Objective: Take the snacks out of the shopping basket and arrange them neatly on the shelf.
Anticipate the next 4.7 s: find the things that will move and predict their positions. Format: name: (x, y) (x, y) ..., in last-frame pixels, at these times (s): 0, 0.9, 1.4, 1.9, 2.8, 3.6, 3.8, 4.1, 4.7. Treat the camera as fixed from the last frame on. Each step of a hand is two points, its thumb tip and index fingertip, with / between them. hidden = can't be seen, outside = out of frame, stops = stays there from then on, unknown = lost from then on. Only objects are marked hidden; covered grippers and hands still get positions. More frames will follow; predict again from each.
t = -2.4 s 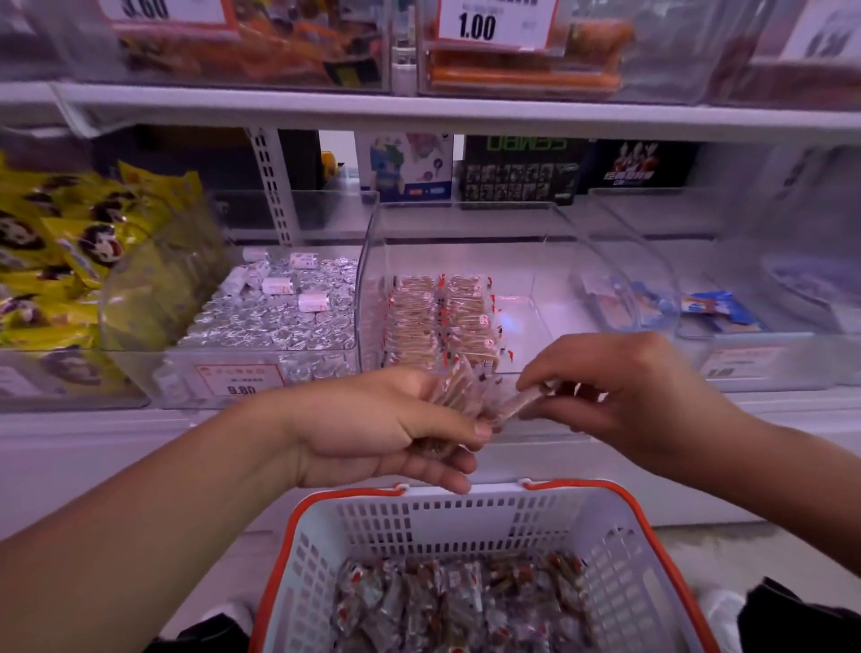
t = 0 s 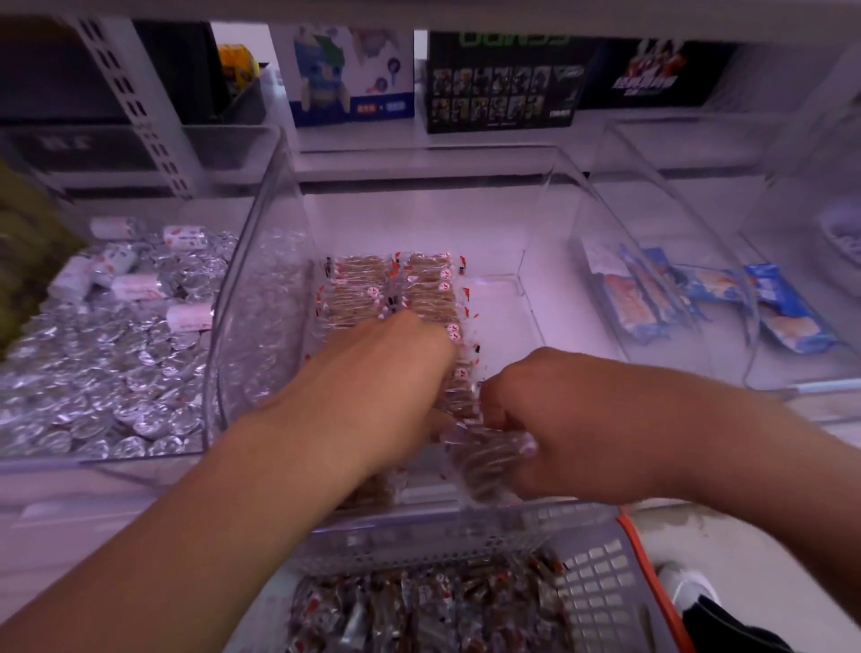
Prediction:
bunch of clear-wrapped brown snacks: (484, 458) (447, 457) (453, 449) (453, 449) hidden hidden hidden hidden hidden
left hand: (455, 419)/(428, 383) (436, 484)/(440, 397) (439, 468)/(434, 389) (446, 420)/(426, 416) outside outside outside outside outside
right hand: (472, 464)/(483, 439) (452, 453)/(463, 444) (471, 395)/(467, 405) (513, 396)/(505, 407) outside outside outside outside outside

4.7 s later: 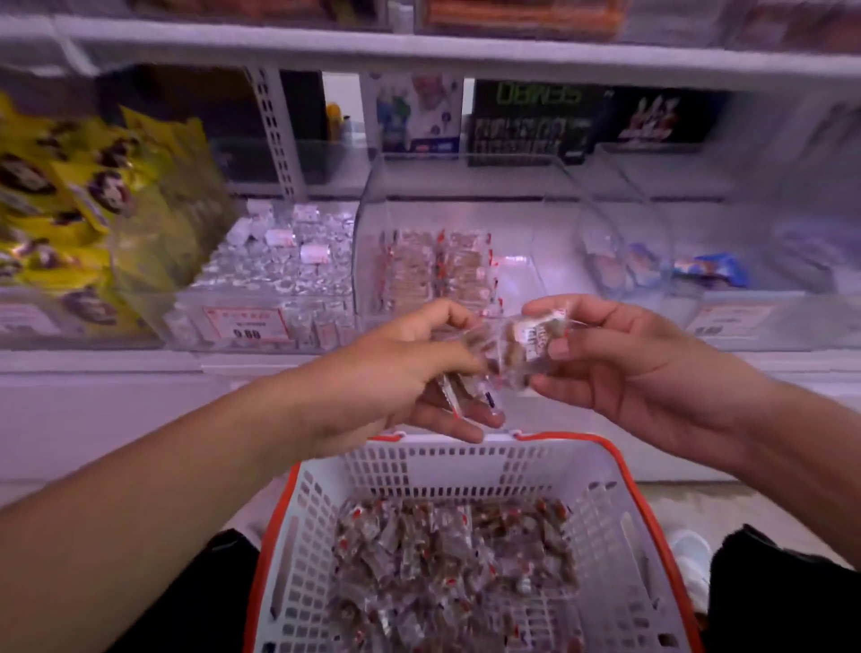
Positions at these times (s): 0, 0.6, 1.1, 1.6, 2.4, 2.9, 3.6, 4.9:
bunch of clear-wrapped brown snacks: (500, 355) (481, 321) (483, 333) (490, 308) (477, 240) (547, 292) (499, 329) (478, 339)
left hand: (482, 364)/(494, 348) (517, 327)/(505, 285) (476, 399)/(488, 312) (477, 244)/(520, 300) (451, 186)/(479, 220) (476, 340)/(467, 301) (461, 340)/(451, 313) (474, 360)/(461, 320)
right hand: (559, 361)/(528, 317) (512, 340)/(490, 270) (494, 365)/(481, 271) (493, 336)/(491, 276) (474, 263)/(478, 242) (532, 311)/(527, 292) (494, 352)/(509, 312) (486, 314)/(488, 294)

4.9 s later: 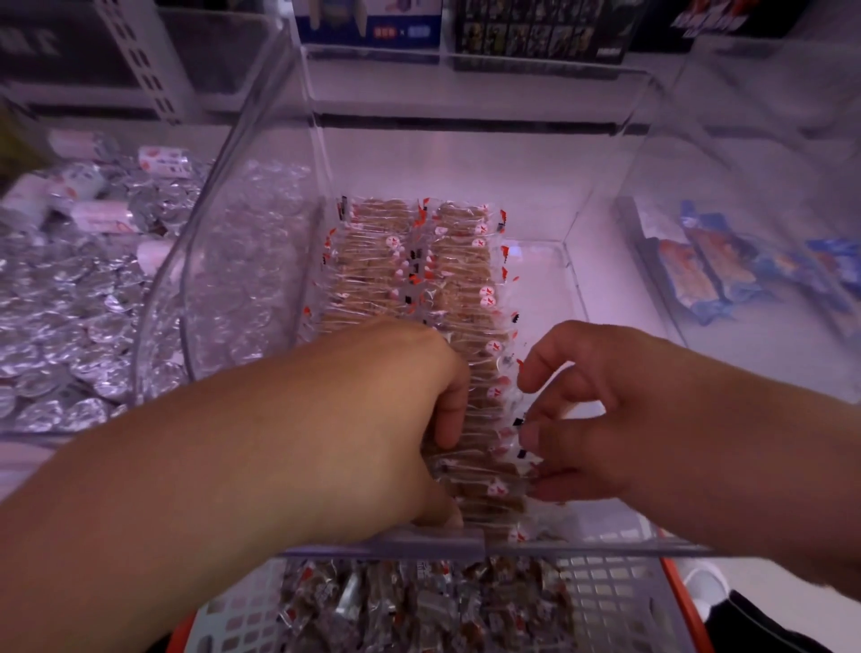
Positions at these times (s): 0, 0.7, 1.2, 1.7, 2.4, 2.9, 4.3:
bunch of clear-wrapped brown snacks: (484, 491) (491, 451) (491, 451) (491, 451) (491, 451) (491, 451) hidden
left hand: (475, 536)/(449, 429) (459, 479)/(436, 391) (442, 381)/(439, 283) (454, 382)/(453, 317) (428, 380)/(441, 287) (440, 363)/(436, 317) (330, 641)/(305, 650)

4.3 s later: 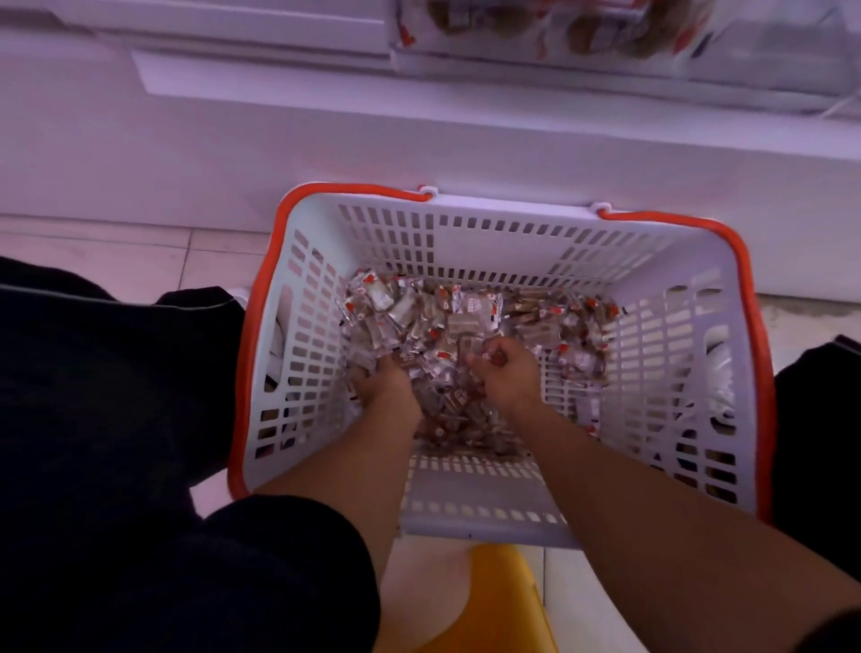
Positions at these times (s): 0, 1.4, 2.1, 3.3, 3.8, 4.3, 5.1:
bunch of clear-wrapped brown snacks: (428, 361) (434, 369) hidden hidden outside outside outside
left hand: (385, 354)/(362, 362) (399, 365)/(378, 352) unknown
right hand: (471, 357)/(483, 363) (497, 405)/(490, 390) unknown

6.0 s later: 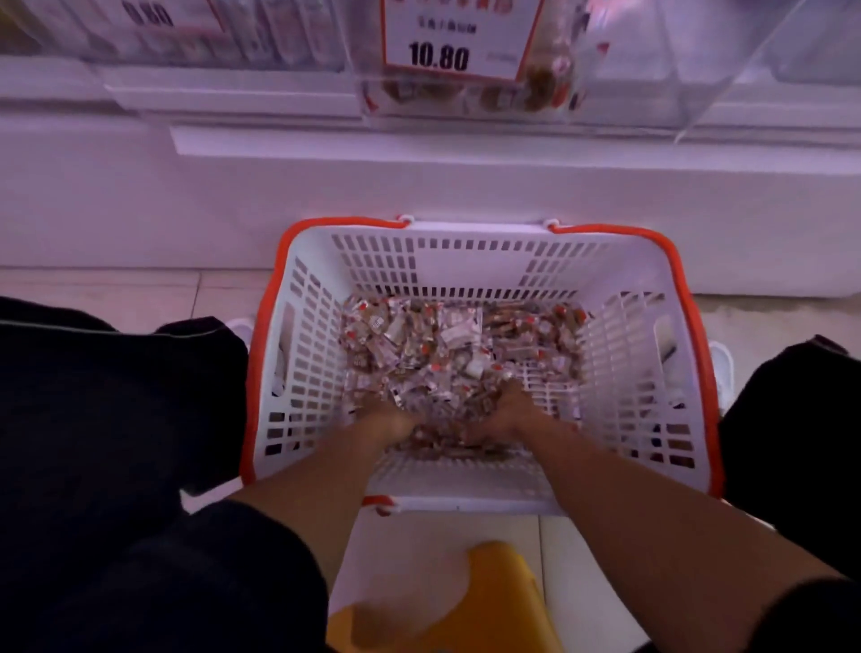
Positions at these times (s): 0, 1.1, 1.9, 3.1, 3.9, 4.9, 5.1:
bunch of clear-wrapped brown snacks: hidden (447, 430) outside outside outside outside outside
left hand: (433, 414)/(368, 405) (451, 413)/(442, 437) outside outside outside outside outside
right hand: (461, 421)/(508, 388) (535, 431)/(539, 423) outside outside outside outside outside

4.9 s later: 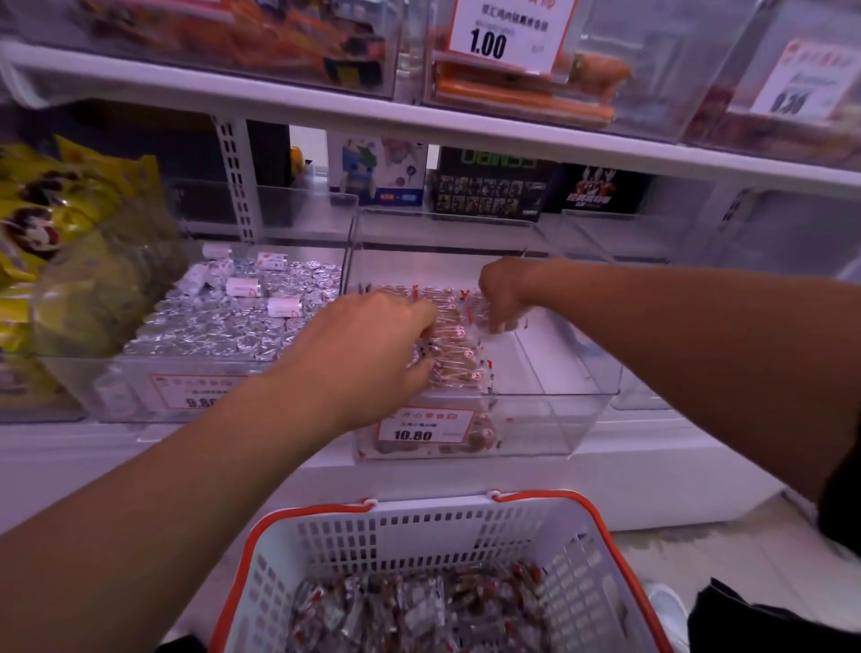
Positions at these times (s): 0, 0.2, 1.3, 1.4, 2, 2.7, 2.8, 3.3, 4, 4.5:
bunch of clear-wrapped brown snacks: hidden hidden hidden hidden hidden (395, 628) (396, 643) (419, 630) (495, 452) (518, 363)
left hand: (440, 352)/(432, 333) (442, 346)/(428, 336) (442, 537)/(417, 527) (438, 577)/(417, 572) (354, 644)/(304, 585) (376, 619)/(363, 623) (378, 610)/(367, 640) (384, 612)/(382, 606) (447, 419)/(469, 403) (465, 354)/(480, 333)
right hand: (500, 328)/(504, 313) (498, 335)/(501, 309) (507, 453)/(506, 398) (515, 430)/(518, 397) outside/(414, 604) (414, 641)/(418, 645) (419, 649)/outside outside/(452, 626) (573, 493)/(550, 473) (572, 369)/(540, 373)

